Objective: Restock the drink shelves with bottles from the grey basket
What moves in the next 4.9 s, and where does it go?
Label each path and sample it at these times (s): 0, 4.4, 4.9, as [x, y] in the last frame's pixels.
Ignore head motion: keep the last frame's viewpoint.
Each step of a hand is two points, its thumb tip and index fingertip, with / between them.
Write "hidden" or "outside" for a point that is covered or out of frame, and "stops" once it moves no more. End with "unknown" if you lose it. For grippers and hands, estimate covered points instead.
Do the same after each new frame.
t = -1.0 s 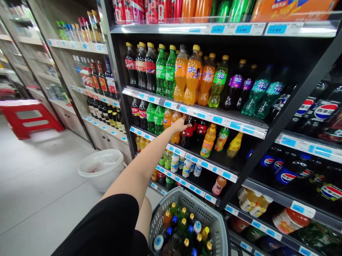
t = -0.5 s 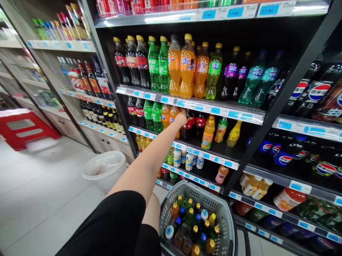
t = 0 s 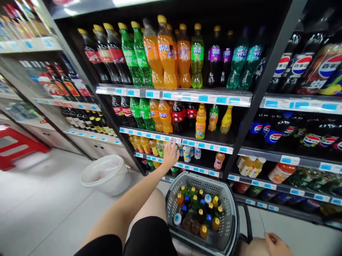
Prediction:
Pepsi bottle with blue cap: [208, 221] [185, 223] [196, 222]
left hand: [177, 151]/[175, 140] [189, 223]/[189, 219] [186, 209]/[186, 210]

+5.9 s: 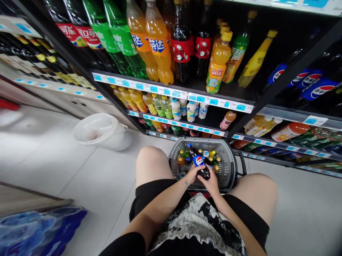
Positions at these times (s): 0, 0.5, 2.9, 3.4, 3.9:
Pepsi bottle with blue cap: [200, 163] [199, 160] [191, 167] [183, 139] [180, 141]
left hand: [205, 167]/[204, 164] [207, 167]/[202, 161] [197, 173]/[194, 167] [194, 155]/[188, 143] [192, 155]/[185, 145]

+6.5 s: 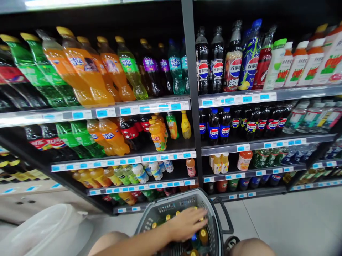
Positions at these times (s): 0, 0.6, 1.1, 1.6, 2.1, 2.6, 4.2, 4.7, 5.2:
orange Qoo juice bottle: outside outside outside outside outside outside outside [199, 250] [182, 230]
left hand: [193, 233]/[207, 218] outside outside/[130, 253] outside outside outside/[121, 255] outside outside [109, 254]/outside

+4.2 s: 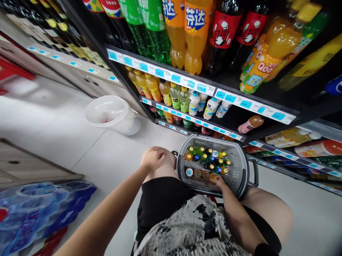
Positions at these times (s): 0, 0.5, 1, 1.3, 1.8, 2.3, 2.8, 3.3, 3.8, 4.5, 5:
orange Qoo juice bottle: [213, 178] [223, 178] [235, 173] [234, 171] [233, 180] [267, 159] [229, 182] [329, 114] [250, 99] [268, 126] [273, 93]
right hand: [211, 179]/[215, 178] [225, 175]/[228, 176] [252, 176]/[252, 172] [258, 180]/[253, 174] [239, 179]/[241, 174] [283, 164]/[289, 159] [236, 173]/[238, 171] outside [280, 55]/[278, 63] [284, 106]/[289, 102] [316, 71]/[318, 63]

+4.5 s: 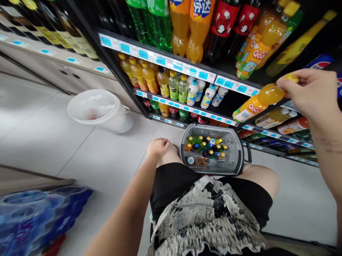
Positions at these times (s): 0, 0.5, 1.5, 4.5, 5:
orange Qoo juice bottle: [262, 101] [268, 71] [268, 60] [261, 60] [261, 60]
slim yellow drink bottle: [297, 48] [297, 48] [297, 48] hidden [312, 50]
left hand: [170, 141]/[168, 145] [172, 141]/[170, 144] [167, 140]/[169, 143] [175, 136]/[174, 138] [176, 135]/[175, 138]
right hand: [274, 82]/[278, 79] [298, 49]/[298, 45] [288, 28]/[292, 21] unknown

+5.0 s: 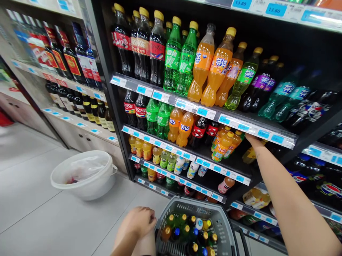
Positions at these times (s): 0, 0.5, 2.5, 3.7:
left hand: [155, 219]/[153, 222] [153, 219]/[152, 222] [154, 219]/[153, 223] [145, 227]/[144, 231]

